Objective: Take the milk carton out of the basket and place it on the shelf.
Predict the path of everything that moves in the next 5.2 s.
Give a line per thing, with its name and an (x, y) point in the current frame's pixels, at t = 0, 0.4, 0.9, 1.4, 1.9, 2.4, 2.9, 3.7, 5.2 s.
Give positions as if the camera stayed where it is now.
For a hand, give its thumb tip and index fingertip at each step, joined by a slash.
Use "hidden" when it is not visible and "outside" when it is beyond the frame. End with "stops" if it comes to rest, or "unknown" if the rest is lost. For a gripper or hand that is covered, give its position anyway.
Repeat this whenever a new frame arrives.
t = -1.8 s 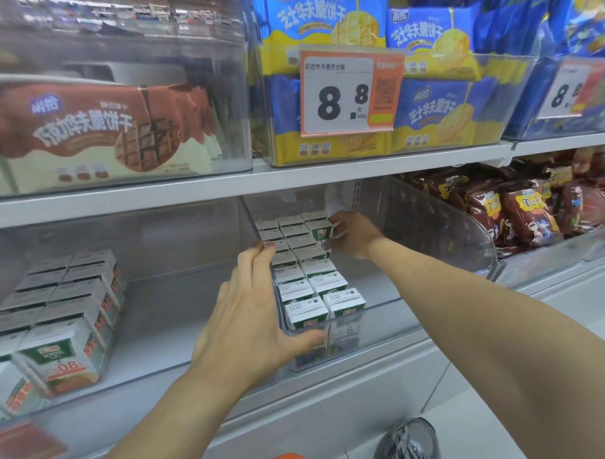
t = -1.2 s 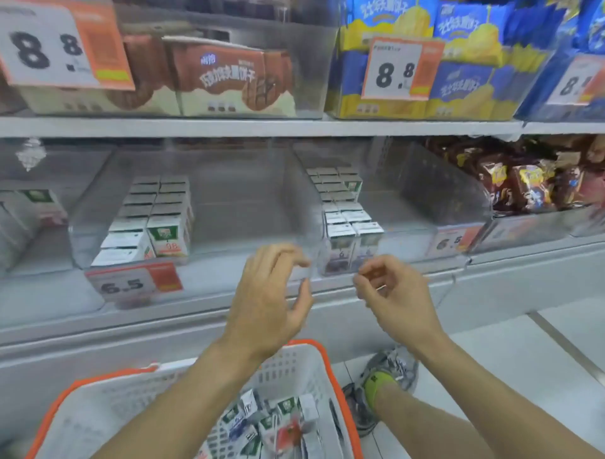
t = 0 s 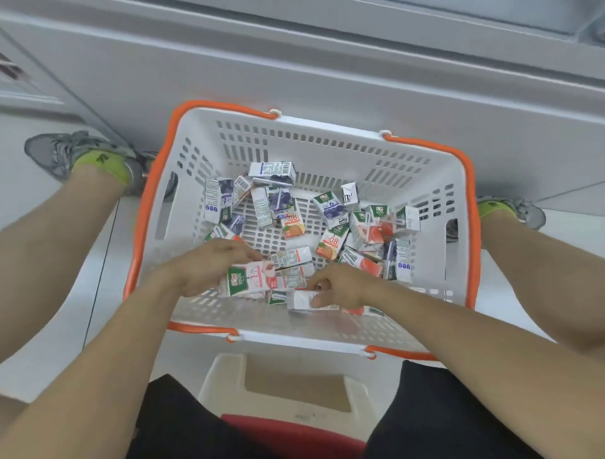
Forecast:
pink peach carton: (248, 278) (258, 259) (252, 239) (220, 215) (227, 221) outside hidden hidden hidden
pink peach carton: (310, 300) (310, 296) (307, 204) (231, 182) (237, 187) outside outside outside outside
left hand: (253, 259)/(263, 261) (266, 264)/(269, 244) (253, 248)/(244, 225) (190, 158)/(244, 167) (207, 173)/(248, 174) outside outside outside (244, 218)/(248, 209)
right hand: (311, 302)/(310, 289) (322, 302)/(306, 278) (311, 210)/(307, 193) (257, 183)/(247, 163) (242, 208)/(237, 180) (150, 35)/outside outside outside (268, 73)/(283, 51)

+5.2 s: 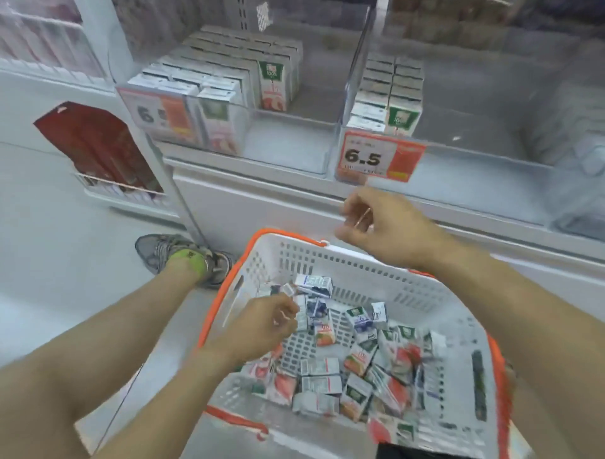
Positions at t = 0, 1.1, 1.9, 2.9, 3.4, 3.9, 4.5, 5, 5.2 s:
pink peach carton: (257, 371) (301, 329) (341, 99) (340, 80) (313, 38) (330, 59) (272, 78) (268, 92) (268, 92)
white and orange carton: (355, 396) (353, 383) (466, 80) (403, 119) hidden hidden hidden hidden hidden
left hand: (294, 321)/(297, 313) (295, 314)/(300, 321) (313, 176)/(314, 143) (322, 101)/(335, 126) (292, 59)/(324, 85) (334, 91)/(338, 58) (261, 79)/(267, 45) (270, 47)/(268, 33) (316, 176)/(314, 174)
right hand: (333, 232)/(343, 221) (353, 388)/(353, 361) (479, 88)/(507, 47) (390, 122)/(406, 111) (318, 80)/(334, 26) (323, 90)/(335, 33) (352, 141)/(357, 107) (380, 115)/(376, 101) (393, 145)/(390, 141)

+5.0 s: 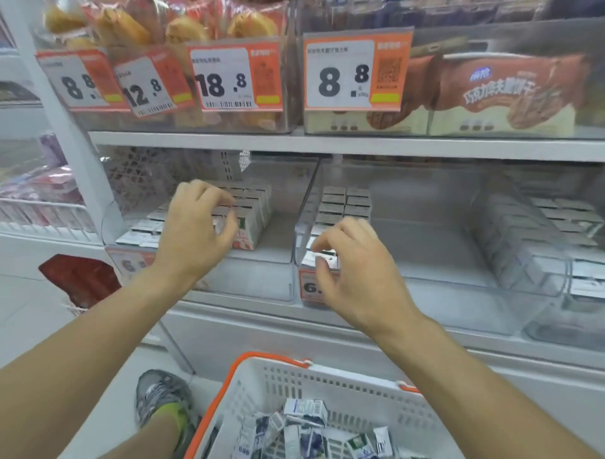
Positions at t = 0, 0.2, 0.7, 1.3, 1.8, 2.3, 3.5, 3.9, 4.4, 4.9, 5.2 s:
pink peach carton: hidden outside outside outside outside (269, 394) (297, 302) (273, 288) (292, 314) (240, 231) (236, 224)
white and orange carton: outside outside outside outside outside (371, 371) (356, 254) (348, 264) (354, 267) stops
left hand: (229, 212)/(227, 203) (273, 319)/(272, 316) outside outside outside (261, 388)/(290, 365) (295, 308)/(301, 282) (266, 252)/(305, 266) (325, 302)/(295, 287) (242, 221)/(240, 203) (235, 218)/(228, 201)
right hand: (321, 261)/(316, 251) (332, 293)/(327, 292) outside outside outside (362, 351)/(368, 379) (344, 262)/(357, 245) (348, 257)/(350, 261) (292, 334)/(313, 291) (326, 286)/(318, 263) (327, 292)/(319, 270)

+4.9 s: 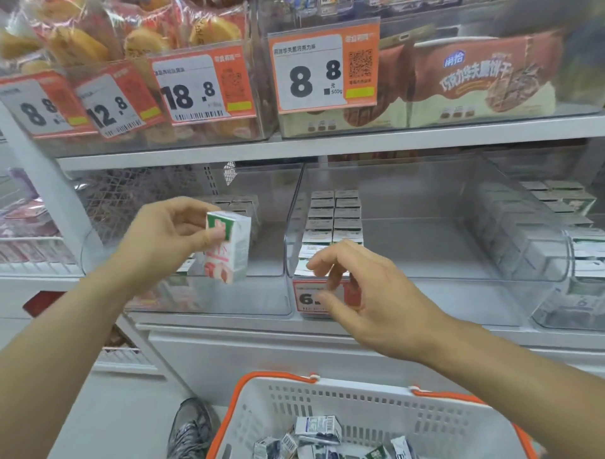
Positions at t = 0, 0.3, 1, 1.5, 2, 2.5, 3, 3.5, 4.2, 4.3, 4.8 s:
white and orange carton: outside outside outside outside outside outside outside (320, 378) (308, 375) (289, 379) (126, 353)
pink peach carton: outside outside outside outside outside outside outside (452, 399) (370, 400) (352, 401) (199, 259)
left hand: (226, 236)/(223, 217) (221, 233)/(212, 216) (210, 231)/(209, 226) outside outside outside outside (362, 407)/(363, 370) (363, 425)/(350, 379) (342, 423)/(330, 384) (148, 345)/(173, 346)
right hand: (321, 295)/(310, 272) (323, 302)/(312, 279) (329, 307)/(318, 288) (390, 434)/(388, 423) outside outside outside (490, 449)/(423, 398) (362, 404)/(349, 365) (345, 389)/(340, 358) (194, 262)/(207, 236)

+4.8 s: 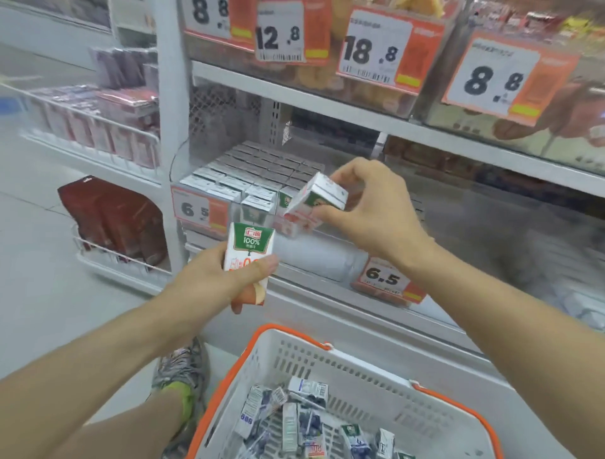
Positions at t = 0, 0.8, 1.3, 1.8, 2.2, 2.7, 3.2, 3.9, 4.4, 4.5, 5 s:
white and orange carton: (249, 261) (217, 258) (232, 260) (302, 270) (436, 315) (512, 233) (434, 213) (427, 220) stops
pink peach carton: (314, 203) (290, 208) (285, 218) stops
left hand: (277, 260)/(266, 271) (247, 256)/(241, 252) (261, 262)/(253, 256) (310, 308)/(307, 265) (414, 330)/(433, 284) (405, 274)/(381, 211) (407, 275)/(378, 209) (385, 265)/(380, 215) (379, 421)/(369, 404) (371, 442)/(365, 426) outside
right hand: (313, 205)/(331, 186) (296, 212)/(307, 196) (280, 217)/(300, 198) (355, 242)/(355, 218) (436, 345)/(430, 308) (524, 254)/(518, 230) (433, 219)/(441, 202) (472, 307)/(476, 305) outside outside outside

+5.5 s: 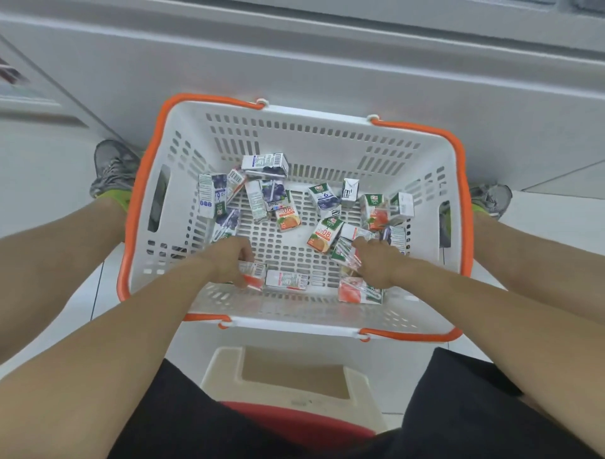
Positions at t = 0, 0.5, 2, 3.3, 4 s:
pink peach carton: (251, 274) (276, 248) (243, 17) outside outside
pink peach carton: (346, 254) (342, 264) (353, 28) (320, 3) (347, 58)
left hand: (249, 287)/(250, 263) (284, 241)/(281, 249) (246, 39)/(278, 45) outside/(325, 46) (364, 49)/(339, 42)
right hand: (366, 268)/(358, 244) (351, 273)/(350, 254) (351, 57)/(335, 68) (343, 43)/outside (344, 91)/outside

